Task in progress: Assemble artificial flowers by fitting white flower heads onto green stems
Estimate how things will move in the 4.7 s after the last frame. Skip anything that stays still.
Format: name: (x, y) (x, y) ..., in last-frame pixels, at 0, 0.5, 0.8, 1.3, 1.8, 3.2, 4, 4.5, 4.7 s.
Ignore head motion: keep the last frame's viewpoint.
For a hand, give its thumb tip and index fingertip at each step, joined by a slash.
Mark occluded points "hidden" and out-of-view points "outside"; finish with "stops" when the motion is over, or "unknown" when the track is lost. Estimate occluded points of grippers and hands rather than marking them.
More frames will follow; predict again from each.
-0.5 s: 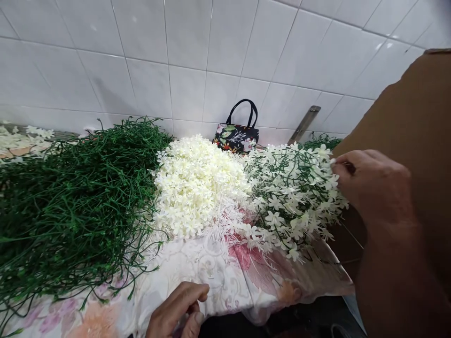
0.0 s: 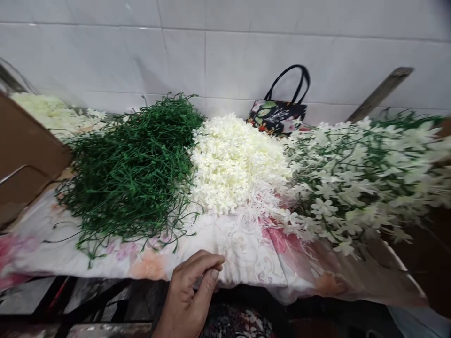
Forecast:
green forked stem: hidden (179, 234) (179, 234) (172, 240) (183, 232) (222, 256) (209, 257) (207, 266) (204, 263)
left hand: (216, 269)/(227, 268) (173, 256)/(185, 251) (170, 257)/(183, 253) (156, 263)/(173, 256) (170, 256)/(183, 248) (218, 259)/(226, 249) (204, 254)/(213, 264) (205, 258)/(213, 274) (207, 258)/(216, 268)

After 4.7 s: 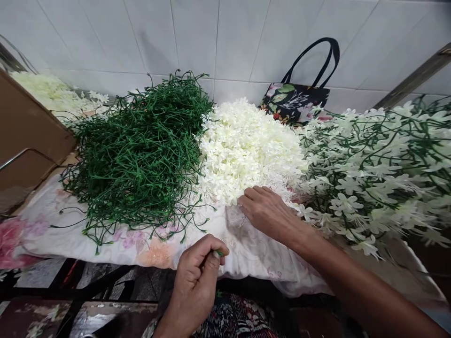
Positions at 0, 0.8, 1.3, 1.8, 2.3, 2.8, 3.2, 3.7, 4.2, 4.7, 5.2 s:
green forked stem: (217, 255) (233, 217) hidden hidden hidden (219, 226) (207, 243) (213, 265) (208, 268) (202, 262) (200, 252)
white flower head: hidden hidden hidden hidden hidden (243, 222) (238, 234) (246, 246) (240, 247) (250, 240) (250, 248)
white flower head: hidden hidden hidden hidden hidden (241, 221) (235, 234) (241, 249) (234, 255) (226, 252) (221, 230)
left hand: (218, 249)/(228, 260) (223, 214)/(235, 222) (228, 193)/(237, 196) (228, 191)/(234, 198) (230, 194)/(236, 200) (234, 217)/(233, 224) (226, 230)/(228, 238) (233, 247)/(242, 255) (236, 261)/(236, 259) (218, 256)/(219, 264) (202, 242)/(209, 233)
right hand: (247, 201)/(247, 211) (261, 208)/(258, 211) (269, 205)/(258, 206) (264, 208)/(254, 214) (262, 208)/(253, 216) (261, 212)/(255, 219) (260, 224)/(252, 220) (248, 246)/(249, 255) (239, 248)/(256, 269) (252, 241)/(246, 247) (258, 247)/(247, 245)

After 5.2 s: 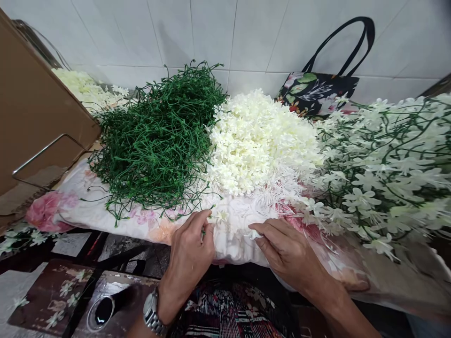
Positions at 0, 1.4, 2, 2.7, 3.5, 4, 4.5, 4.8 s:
green forked stem: (204, 232) (208, 238) (215, 260) (208, 245) (234, 241) (241, 242) stops
white flower head: (252, 234) (239, 235) (240, 235) (237, 239) (255, 244) (251, 242) (250, 240) (247, 238)
left hand: (207, 224)/(214, 217) (228, 226)/(229, 230) (230, 244)/(243, 241) (231, 235)/(233, 242) (235, 240)/(245, 227) (239, 238)/(243, 248) stops
right hand: (260, 233)/(250, 231) (254, 237)/(251, 246) (249, 235)/(243, 241) (235, 254)/(235, 227) (260, 240)/(258, 247) (262, 241)/(257, 247) (259, 239)/(255, 250) (254, 238)/(253, 247)

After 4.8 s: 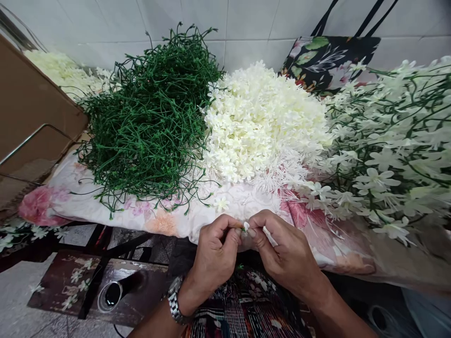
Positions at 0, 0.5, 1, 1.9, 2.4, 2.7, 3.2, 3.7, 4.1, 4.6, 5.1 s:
green forked stem: (241, 230) (235, 230) (229, 239) (223, 254) (219, 264) (224, 263) (221, 251) (214, 249) (204, 222) (199, 220) (187, 226)
white flower head: (246, 227) (239, 225) (243, 231) (243, 229) (238, 243) (238, 239) (218, 217) (200, 247) (189, 216) (202, 211) (187, 216)
left hand: (237, 229)/(240, 238) (235, 225)/(237, 238) (237, 228)/(236, 237) (236, 230)/(238, 240) (237, 236)/(231, 243) (240, 235)/(235, 243) (221, 218)/(217, 220) (230, 250)/(229, 249) (211, 220)/(210, 228) (211, 213)/(215, 214) (204, 215)/(207, 218)
right hand: (253, 227)/(252, 237) (247, 224)/(243, 233) (256, 236)/(249, 233) (251, 230)/(244, 236) (253, 244)/(245, 242) (246, 238)/(240, 247) (233, 266)/(230, 255) (231, 257)/(216, 263) (255, 200)/(251, 207) (245, 204)/(243, 213) (226, 205)/(225, 216)

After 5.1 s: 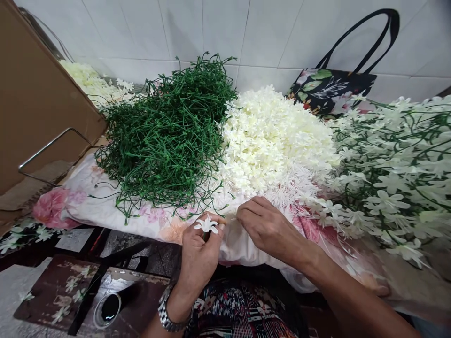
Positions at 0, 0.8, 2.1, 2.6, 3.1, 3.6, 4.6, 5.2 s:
green forked stem: (206, 236) hidden hidden hidden (228, 235) hidden hidden (232, 238)
white flower head: (206, 225) (215, 239) (244, 273) (232, 259) (218, 237) (234, 256) (224, 242) (218, 242)
white flower head: (231, 215) (241, 230) (249, 238) (249, 237) (246, 234) (250, 238) (252, 243) (248, 241)
left hand: (223, 225)/(226, 229) (229, 229)/(231, 234) (245, 255)/(250, 248) (240, 245)/(248, 248) (237, 233)/(239, 238) (244, 243)/(252, 253) (250, 239)/(254, 247) (243, 238)/(245, 244)
right hand: (244, 216)/(242, 228) (259, 241)/(252, 247) (259, 239)/(256, 248) (258, 240)/(254, 249) (256, 240)/(256, 251) (254, 241)/(255, 250) (259, 242)/(253, 250) (252, 244)/(247, 243)

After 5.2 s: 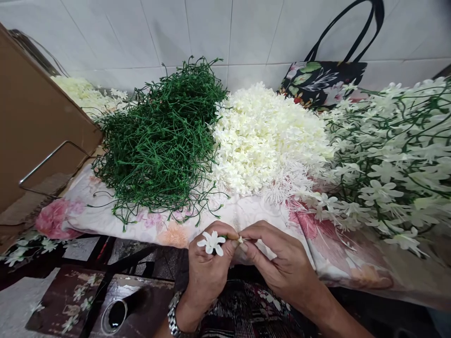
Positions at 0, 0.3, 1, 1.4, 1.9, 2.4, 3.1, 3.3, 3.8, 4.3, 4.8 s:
green forked stem: (225, 238) (221, 236) (242, 249) (243, 244) (242, 243) (242, 243) (242, 244) (243, 246) (246, 248) hidden hidden
white flower head: (211, 243) (206, 245) (228, 265) (231, 253) (235, 248) (242, 249) (231, 250) (233, 251) (237, 252) stops
white flower head: (240, 240) (248, 237) (248, 248) (247, 242) (244, 239) (243, 237) (251, 242) (251, 243) (250, 245) (247, 239) (244, 237)
left hand: (236, 238)/(238, 244) (226, 237)/(236, 240) (234, 252)/(250, 263) (234, 249)/(236, 268) (235, 247)/(228, 261) (236, 249)/(234, 263) (237, 248)/(233, 266) (236, 251)/(236, 267) (235, 251)/(236, 266) (233, 254)/(235, 264) (232, 253)/(234, 263)
right hand: (245, 243)/(239, 243) (255, 238)/(254, 247) (262, 247)/(253, 257) (259, 240)/(251, 253) (256, 237)/(249, 248) (256, 236)/(246, 247) (260, 251)/(250, 234) (262, 245)/(253, 247) (258, 243)/(252, 251) (254, 244)/(251, 252) (254, 244)/(248, 252)

